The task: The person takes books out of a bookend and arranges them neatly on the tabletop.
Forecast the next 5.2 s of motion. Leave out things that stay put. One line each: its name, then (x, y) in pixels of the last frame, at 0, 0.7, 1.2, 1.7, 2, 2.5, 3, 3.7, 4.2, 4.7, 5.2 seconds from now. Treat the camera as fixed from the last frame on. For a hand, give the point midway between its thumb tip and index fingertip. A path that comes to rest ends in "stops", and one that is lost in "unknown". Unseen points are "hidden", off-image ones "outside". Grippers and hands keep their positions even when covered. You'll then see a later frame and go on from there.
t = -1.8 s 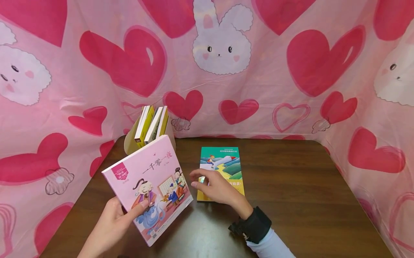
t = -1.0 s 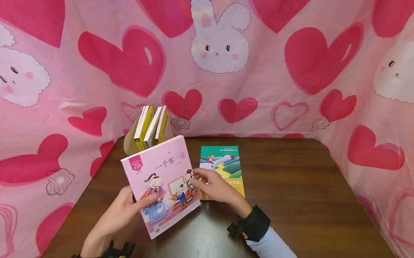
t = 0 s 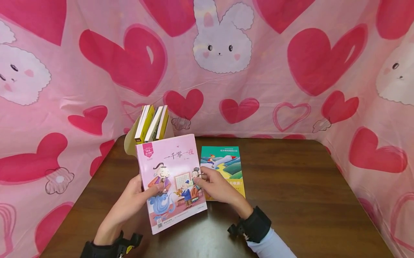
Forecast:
pink illustrated book: (172, 183) (176, 175) (182, 170) (184, 169) (184, 169) (187, 167) (193, 166) (199, 165) (202, 164) (205, 163) (208, 163)
left hand: (162, 180) (162, 173) (164, 176) (161, 172) (162, 171) (165, 168) (170, 165) (176, 165) (180, 167) (183, 164) (186, 164)
right hand: (192, 179) (197, 173) (203, 168) (204, 168) (206, 168) (209, 168) (214, 167) (219, 165) (222, 164) (224, 162) (227, 164)

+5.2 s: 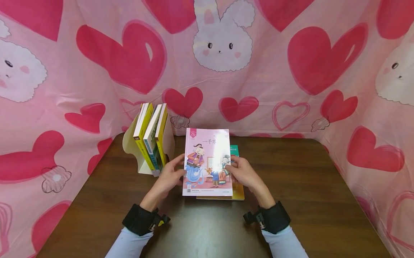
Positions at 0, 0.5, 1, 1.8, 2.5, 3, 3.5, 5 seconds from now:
pink illustrated book: (208, 162) (212, 162) (214, 162) (219, 166) (220, 168) stops
left hand: (185, 163) (190, 163) (193, 164) (199, 169) (200, 170) stops
right hand: (226, 163) (230, 163) (232, 164) (235, 168) (237, 170) stops

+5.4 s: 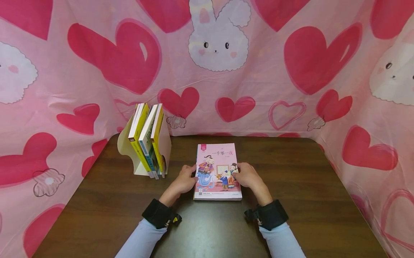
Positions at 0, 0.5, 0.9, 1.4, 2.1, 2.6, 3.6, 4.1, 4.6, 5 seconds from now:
left hand: (197, 173) (197, 173) (197, 173) (197, 173) (198, 173) (197, 172) (196, 172) (176, 165) (149, 162) (134, 158)
right hand: (235, 172) (235, 172) (235, 172) (234, 172) (235, 171) (235, 168) (232, 167) (225, 168) (220, 167) (218, 168)

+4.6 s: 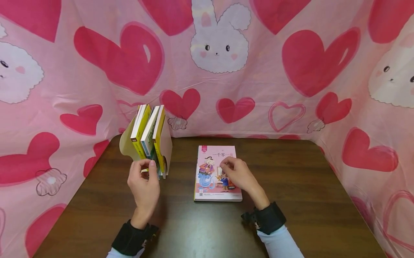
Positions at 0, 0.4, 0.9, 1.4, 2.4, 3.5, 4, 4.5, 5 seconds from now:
thick yellow book: (141, 139) (141, 139) (141, 139) (141, 139) (140, 142) (139, 145) (138, 146) (138, 149) (137, 150)
left hand: (151, 161) (136, 158) (139, 156) (141, 154) (140, 158) (143, 162) (143, 161) (142, 164) (143, 165)

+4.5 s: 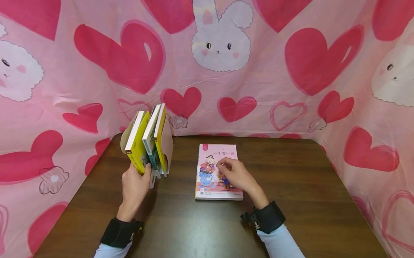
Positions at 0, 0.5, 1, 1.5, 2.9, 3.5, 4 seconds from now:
thick yellow book: (139, 148) (139, 149) (139, 149) (138, 150) (135, 156) (133, 160) (130, 165)
left hand: (143, 162) (144, 164) (144, 162) (143, 163) (139, 170) (136, 175) (131, 180)

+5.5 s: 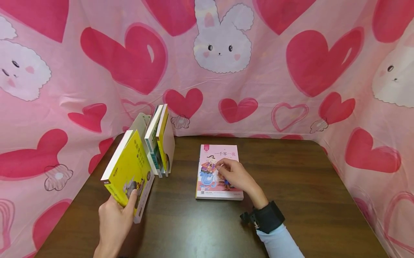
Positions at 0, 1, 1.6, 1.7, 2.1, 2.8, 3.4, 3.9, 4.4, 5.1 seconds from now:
thick yellow book: (131, 173) (133, 180) (135, 182) (135, 183) (138, 184) (145, 183) (150, 181) (153, 180) (157, 180) (166, 181)
left hand: (130, 191) (132, 199) (134, 202) (135, 202) (137, 202) (144, 200) (149, 197) (150, 195) (154, 190) (160, 186)

